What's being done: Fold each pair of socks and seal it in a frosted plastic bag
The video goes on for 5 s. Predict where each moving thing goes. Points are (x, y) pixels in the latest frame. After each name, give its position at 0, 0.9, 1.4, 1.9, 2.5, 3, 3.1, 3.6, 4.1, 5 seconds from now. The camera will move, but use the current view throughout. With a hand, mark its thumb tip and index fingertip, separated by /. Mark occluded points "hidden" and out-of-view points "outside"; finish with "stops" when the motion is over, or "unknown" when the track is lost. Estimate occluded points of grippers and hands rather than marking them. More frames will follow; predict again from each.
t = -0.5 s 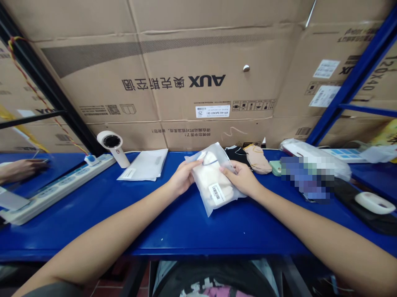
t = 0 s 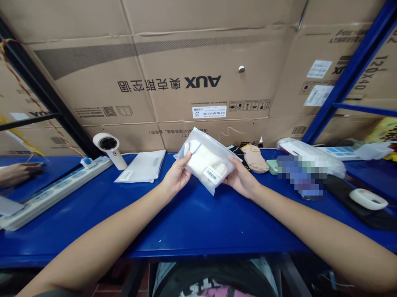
frosted bag with white socks: (207, 160) (209, 164) (204, 157) (208, 159) (211, 161) (211, 162) (211, 163) (210, 190) (203, 195) (184, 199)
left hand: (193, 154)/(193, 148) (209, 166)/(210, 160) (206, 164)/(207, 158) (194, 156)/(197, 151) (204, 165)/(203, 161) (204, 163)/(202, 158) (203, 163)/(202, 159) (201, 169)/(202, 171) (212, 190)/(208, 171) (200, 182)/(197, 184)
right hand: (226, 157)/(217, 160) (216, 169)/(215, 164) (211, 174)/(209, 164) (215, 173)/(213, 166) (222, 163)/(221, 161) (222, 164)/(221, 163) (223, 163)/(221, 164) (232, 154)/(227, 156) (217, 182)/(215, 181) (203, 214)/(193, 210)

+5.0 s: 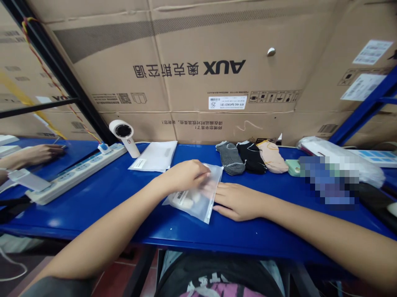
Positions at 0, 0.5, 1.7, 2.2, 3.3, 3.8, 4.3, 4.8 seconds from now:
frosted bag with white socks: (196, 193) (200, 181) (194, 184) (203, 193) (217, 218) (208, 204) (190, 177) (204, 164)
left hand: (214, 177)/(211, 178) (213, 176)/(215, 163) (206, 163)/(209, 158) (206, 165)/(197, 170) (219, 168)/(211, 177) (212, 160)/(203, 168) (185, 145)/(182, 153) (214, 165)/(206, 154)
right hand: (215, 209)/(204, 204) (206, 197)/(204, 188) (199, 194)/(191, 203) (216, 175)/(219, 172) (218, 170)/(222, 174) (216, 174)/(221, 178) (215, 184)/(219, 187) (224, 169)/(226, 171)

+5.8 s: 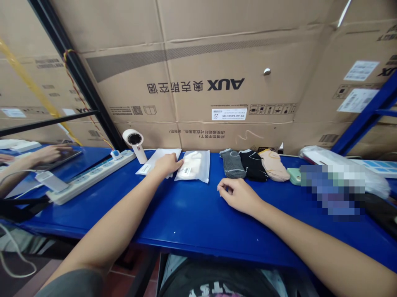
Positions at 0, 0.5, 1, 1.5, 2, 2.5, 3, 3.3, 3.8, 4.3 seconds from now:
frosted bag with white socks: (194, 166) (194, 166) (194, 166) (194, 166) (185, 164) (155, 162) stops
stack of empty frosted bags: (159, 162) (159, 161) (187, 141) (231, 172) (230, 172) (222, 182) (220, 179) (214, 168) (190, 167) (190, 166)
gray socks: (233, 163) (233, 163) (233, 163) hidden hidden hidden hidden hidden (232, 162) (245, 187)
left hand: (182, 159)/(176, 161) (174, 167)/(171, 162) (185, 157)/(187, 149) (220, 176)/(223, 158) (197, 169)/(193, 158) (171, 166)/(168, 156) (199, 157)/(198, 165) (202, 166)/(202, 166) (183, 161)/(182, 159) (210, 182)/(212, 173)
right hand: (221, 188)/(219, 194) (220, 190)/(218, 195) (216, 184)/(215, 182) (233, 171)/(228, 165) (237, 170)/(233, 161) (229, 175)/(226, 169) (228, 174)/(227, 168) (233, 166)/(232, 164) (229, 181)/(227, 174) (230, 181)/(242, 189)

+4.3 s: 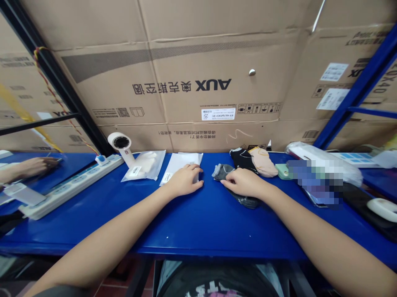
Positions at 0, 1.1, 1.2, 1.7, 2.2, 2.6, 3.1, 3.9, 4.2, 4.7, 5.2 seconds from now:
gray socks: (236, 186) (244, 196) (246, 196) stops
left hand: (203, 182)/(204, 173) (220, 188)/(218, 181) (221, 187)/(219, 181) (221, 185)/(219, 180) (220, 184)/(219, 180) (219, 186)/(220, 179) (219, 182)/(221, 177) stops
right hand: (222, 180)/(234, 188) (225, 186)/(227, 183) (226, 184)/(228, 182) (227, 185)/(229, 183) (229, 182)/(231, 182) (228, 186)/(229, 184) (226, 179)/(229, 184) (224, 180)/(228, 182) (224, 179)/(228, 182) (228, 182)/(228, 181) (228, 181)/(229, 180)

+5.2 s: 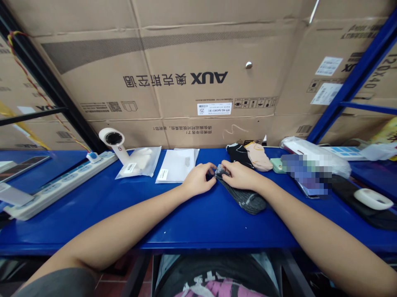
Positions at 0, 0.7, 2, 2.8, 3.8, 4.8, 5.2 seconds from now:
gray socks: (242, 192) (241, 192) (223, 192) (223, 193) (222, 194) (215, 189) (218, 194)
left hand: (214, 178)/(217, 171) (215, 176)/(217, 170) (220, 171)/(221, 167) (218, 177)/(223, 165) (218, 168)/(221, 164) (214, 161)/(209, 155) (213, 159)/(212, 168)
right hand: (224, 176)/(225, 175) (223, 181)/(224, 175) (223, 171)/(214, 166) (222, 170)/(221, 167) (222, 172)/(216, 169) (212, 168)/(212, 169) (210, 172)/(217, 179)

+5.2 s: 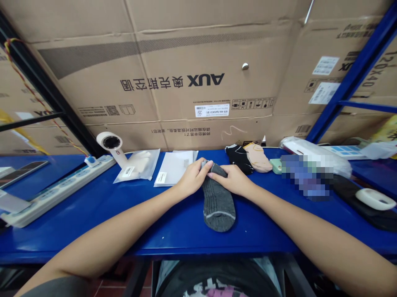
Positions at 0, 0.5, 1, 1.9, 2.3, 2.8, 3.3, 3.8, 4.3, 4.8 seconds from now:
gray socks: (218, 197) (212, 172) (206, 173) (216, 178) (219, 184) (220, 184) (225, 195) (226, 197) (222, 196) (223, 207)
single empty frosted bag: hidden hidden hidden hidden (178, 167) (195, 178) (196, 186) (201, 184) (201, 176) (200, 171)
left hand: (212, 161)/(211, 170) (192, 146)/(204, 153) (187, 145)/(196, 152) (191, 164)/(186, 165) (188, 163)/(186, 167) (206, 174)/(204, 178) (210, 182)/(208, 186) (213, 178)/(215, 179) (207, 170)/(205, 176) (218, 177)/(215, 180)
right hand: (208, 174)/(216, 181) (212, 169)/(211, 169) (206, 175)/(210, 174) (221, 160)/(220, 161) (218, 159)/(217, 163) (218, 161)/(218, 162) (218, 166)/(217, 167) (215, 166)/(216, 169) (215, 165)/(218, 170) (212, 180)/(213, 178)

